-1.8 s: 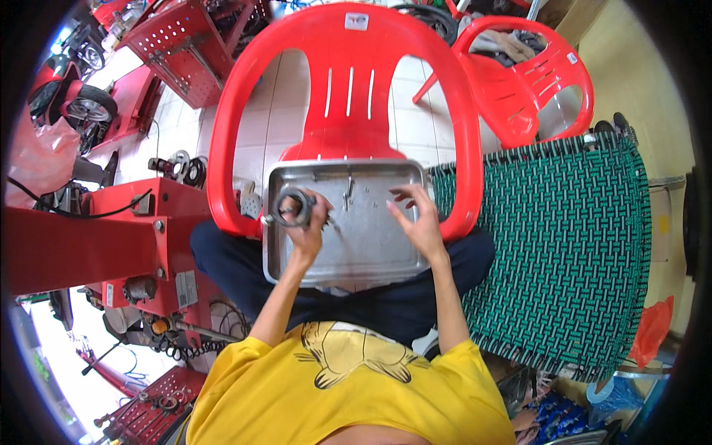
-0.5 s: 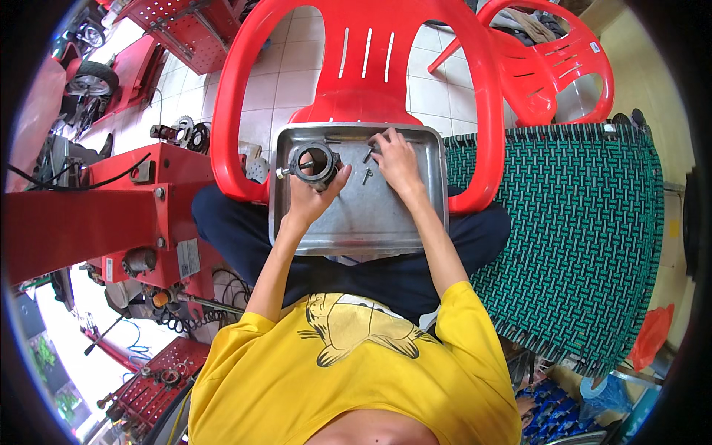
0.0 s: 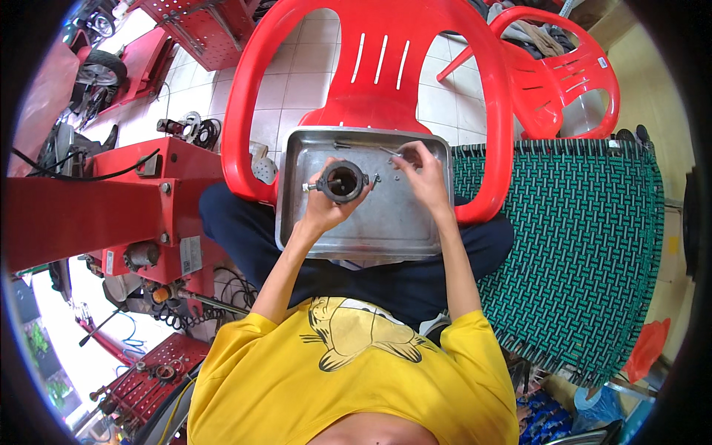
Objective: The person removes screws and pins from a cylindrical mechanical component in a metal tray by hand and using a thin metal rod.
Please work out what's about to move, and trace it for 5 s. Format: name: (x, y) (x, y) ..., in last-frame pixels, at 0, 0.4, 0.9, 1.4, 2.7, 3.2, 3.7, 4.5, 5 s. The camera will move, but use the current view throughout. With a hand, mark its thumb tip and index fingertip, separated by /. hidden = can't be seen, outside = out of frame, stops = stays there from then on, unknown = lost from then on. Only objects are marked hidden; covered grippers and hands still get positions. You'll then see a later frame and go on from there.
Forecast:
cylindrical metal component: (343, 181) (374, 174) (394, 176) (392, 173) (385, 178) (385, 175) (391, 177) (397, 167) (398, 170)
silver hex bolt: (393, 154) (433, 180) (436, 177) (439, 181) (431, 185) (431, 180) (437, 182) (437, 173) (442, 174)
left hand: (366, 186)/(353, 179) (399, 180)/(386, 171) (408, 185)/(397, 172) (408, 184)/(397, 170) (400, 185)/(391, 172) (402, 183)/(391, 172) (404, 183)/(392, 169) (411, 178)/(398, 167) (409, 181)/(398, 166)
right hand: (394, 160)/(399, 154) (437, 186)/(446, 174) (438, 178)/(446, 168) (437, 186)/(448, 183) (431, 191)/(440, 184) (435, 187)/(443, 175) (436, 189)/(444, 177) (435, 181)/(442, 166) (444, 174)/(469, 149)

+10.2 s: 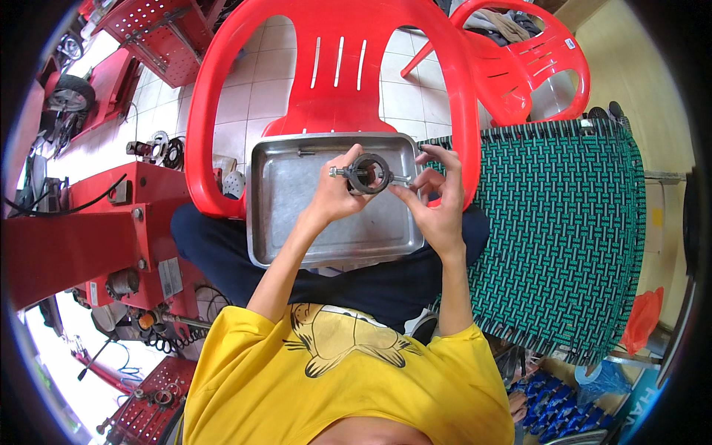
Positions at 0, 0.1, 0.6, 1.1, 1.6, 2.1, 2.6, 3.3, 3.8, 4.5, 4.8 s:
cylindrical metal component: (368, 175) (366, 174) (366, 175) (366, 174) (369, 177) (363, 175) (364, 173) (364, 175) (365, 187) (356, 211) (360, 211)
silver hex bolt: (402, 179) (401, 178) (400, 179) (399, 179) (403, 181) (396, 179) (395, 176) (397, 180) (396, 192) (385, 215) (389, 215)
left hand: (380, 183)/(365, 170) (379, 183)/(364, 170) (379, 183)/(363, 170) (378, 183)/(363, 171) (379, 185)/(364, 171) (377, 183)/(361, 171) (377, 182)/(363, 169) (377, 185)/(361, 170) (376, 195)/(361, 178) (368, 211)/(358, 189) (371, 208)/(359, 188)
right hand: (394, 185)/(423, 144) (396, 186)/(420, 145) (396, 184)/(421, 144) (395, 187)/(422, 143) (398, 183)/(423, 144) (401, 178)/(421, 144) (388, 185)/(404, 156) (392, 181)/(396, 177) (392, 195)/(396, 186) (378, 224)/(387, 206) (383, 218)/(393, 204)

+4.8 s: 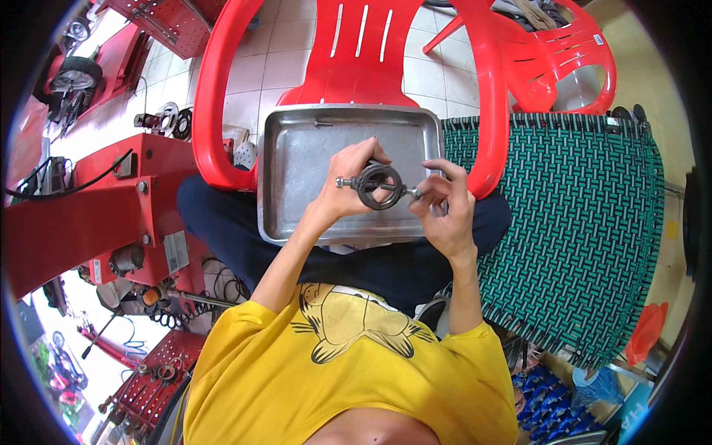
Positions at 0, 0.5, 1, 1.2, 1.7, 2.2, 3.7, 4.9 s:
cylindrical metal component: (379, 186) (370, 177) (377, 178) (383, 179) (384, 140) (375, 130) (372, 158) (376, 174)
silver hex bolt: (412, 192) (405, 182) (410, 183) (415, 185) (406, 167) (397, 151) (382, 192) (412, 179)
left hand: (391, 184)/(379, 162) (389, 178)/(374, 158) (393, 179)/(377, 159) (397, 179)/(379, 160) (403, 164)/(381, 133) (391, 145)/(392, 134) (396, 180)/(387, 170) (408, 189)/(385, 169)
right hand: (405, 195)/(416, 181) (403, 192)/(410, 174) (406, 187)/(411, 174) (406, 189)/(421, 184) (375, 168)/(402, 121) (416, 147)/(433, 124) (426, 126)/(411, 119) (408, 180)/(417, 173)

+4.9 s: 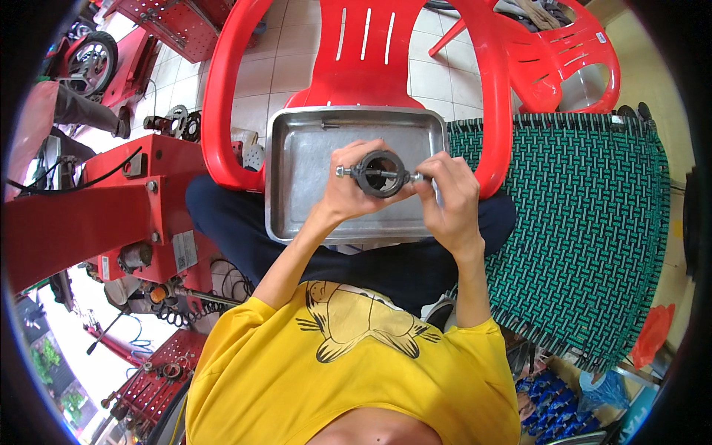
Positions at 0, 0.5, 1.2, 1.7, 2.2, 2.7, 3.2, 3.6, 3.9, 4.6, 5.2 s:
cylindrical metal component: (380, 174) (387, 164) (400, 157) (359, 144) (320, 159) (349, 156) (348, 135) (351, 169) (353, 183) (358, 186) (361, 185)
silver hex bolt: (415, 177) (421, 170) (428, 161) (388, 129) hidden hidden hidden hidden hidden hidden hidden
left hand: (412, 188)/(390, 168) (418, 183)/(394, 164) (422, 171)/(402, 156) (395, 162)/(375, 148) (324, 151)/(316, 136) (346, 192)/(340, 151) (342, 109)/(348, 117) (351, 189)/(354, 153) (352, 199)/(360, 161) (351, 197)/(356, 170) (351, 196)/(355, 169)
right hand: (411, 178)/(420, 171) (416, 172)/(425, 162) (428, 164)/(428, 171) (414, 177)/(426, 160) (369, 178)/(376, 169) (394, 174)/(398, 170) (404, 144)/(406, 137) (397, 170)/(399, 164) (396, 182)/(397, 175) (388, 187)/(392, 178) (387, 187)/(393, 178)

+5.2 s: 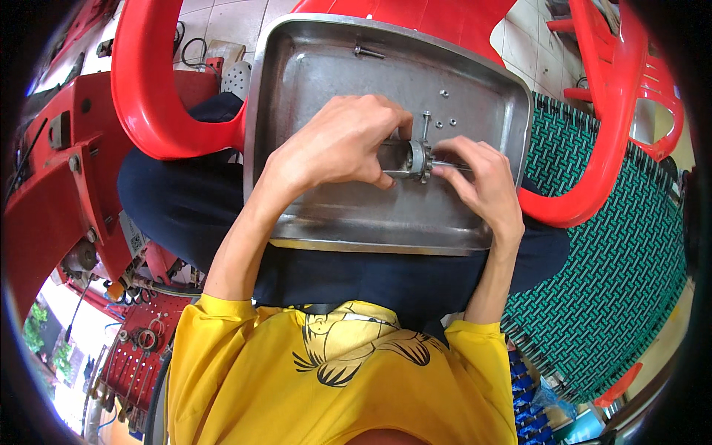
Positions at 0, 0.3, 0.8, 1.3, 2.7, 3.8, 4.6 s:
cylindrical metal component: (400, 158) (401, 157) (399, 155) (389, 149) (380, 145) stops
left hand: (383, 174)/(396, 131) (382, 176)/(394, 130) (383, 173)/(393, 130) (381, 169)/(391, 127) (371, 51)/(365, 63) (361, 51)/(361, 56) (365, 53)/(364, 58)

